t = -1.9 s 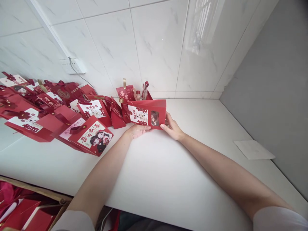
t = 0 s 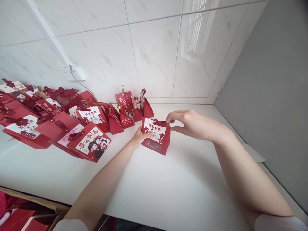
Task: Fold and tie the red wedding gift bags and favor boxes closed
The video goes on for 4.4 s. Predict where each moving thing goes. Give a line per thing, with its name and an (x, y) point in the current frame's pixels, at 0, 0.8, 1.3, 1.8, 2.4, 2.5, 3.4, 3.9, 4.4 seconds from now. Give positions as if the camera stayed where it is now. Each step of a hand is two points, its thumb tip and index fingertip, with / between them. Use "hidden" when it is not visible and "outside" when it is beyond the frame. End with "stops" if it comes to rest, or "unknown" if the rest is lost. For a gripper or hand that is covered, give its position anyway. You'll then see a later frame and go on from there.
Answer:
red favor box with white card, window and ribbon loop: (156, 136) (164, 139) (161, 137) (161, 138) (160, 139) (160, 139) (160, 140) (159, 141) (157, 127)
left hand: (154, 133)/(155, 123) (163, 138)/(160, 129) (160, 130)/(161, 118) (160, 126)/(159, 127) (159, 122)/(150, 129) (159, 122)/(151, 129) (159, 127)/(159, 129) (158, 128)/(154, 130) (151, 113)/(153, 113)
right hand: (172, 128)/(168, 127) (167, 115)/(168, 112) (168, 122)/(168, 126) (167, 126)/(168, 127) (167, 127)/(163, 130) (167, 129)/(164, 132) (165, 127)/(167, 130) (164, 127)/(166, 131) (162, 117)/(164, 115)

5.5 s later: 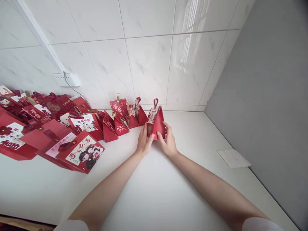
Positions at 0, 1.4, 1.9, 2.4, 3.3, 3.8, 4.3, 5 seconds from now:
red favor box with white card, window and ribbon loop: (156, 125) (153, 129) (152, 127) (153, 128) (154, 128) (151, 136) (159, 132) (157, 131)
left hand: (153, 134)/(148, 123) (147, 130)/(152, 123) (141, 126)/(146, 121) (144, 127)/(146, 123) (146, 128)/(148, 124) (143, 126)/(154, 128) (146, 129)/(157, 140) (142, 128)/(153, 142)
right hand: (160, 133)/(163, 122) (163, 130)/(162, 121) (159, 131)/(165, 119) (162, 128)/(158, 126) (161, 128)/(159, 126) (162, 128)/(165, 122) (165, 127)/(170, 123) unknown

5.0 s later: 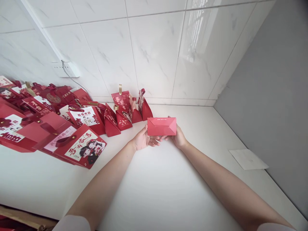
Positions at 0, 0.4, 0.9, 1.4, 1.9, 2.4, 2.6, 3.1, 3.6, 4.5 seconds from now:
red favor box with white card, window and ribbon loop: (162, 126) (162, 126) (162, 126) (162, 126) (162, 126) (162, 126) (162, 126) (162, 126) (162, 126) (163, 118)
left hand: (146, 123)/(158, 138) (147, 123)/(160, 136) (148, 123)/(161, 137) (149, 123)/(165, 133) stops

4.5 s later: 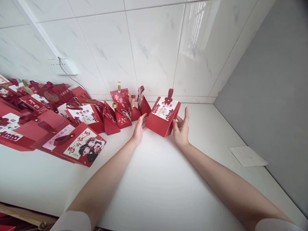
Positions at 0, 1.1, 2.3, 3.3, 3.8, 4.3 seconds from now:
red favor box with white card, window and ribbon loop: (163, 116) (160, 123) stops
left hand: (141, 117)/(147, 114) (161, 133)/(154, 115) (159, 135)/(155, 119) (152, 123)/(153, 120) (152, 122)/(154, 120) (155, 125)/(152, 116)
right hand: (175, 121)/(186, 109) (168, 124)/(166, 126) (166, 127)/(166, 116) (168, 123)/(164, 118) (168, 123)/(164, 118) (168, 123)/(167, 116)

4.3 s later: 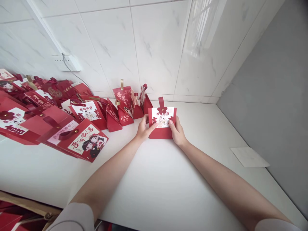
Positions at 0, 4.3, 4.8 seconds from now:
right hand: (170, 121)/(169, 115) (166, 133)/(165, 136) (165, 134)/(164, 136)

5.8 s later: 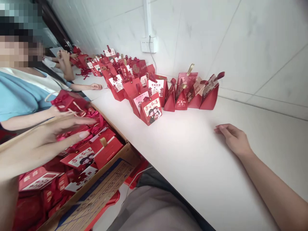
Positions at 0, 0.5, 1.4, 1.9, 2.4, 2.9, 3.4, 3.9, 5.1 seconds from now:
red favor box with cartoon bride and groom: (152, 110) (160, 115) (210, 114) stops
left hand: (86, 137)/(93, 122) (156, 108)/(151, 109) (209, 117)/(209, 111) (207, 108)/(207, 110) stops
right hand: (220, 126)/(217, 129) (221, 124)/(217, 127) (227, 115)/(220, 113) (229, 115)/(222, 113) (228, 116)/(221, 112) stops

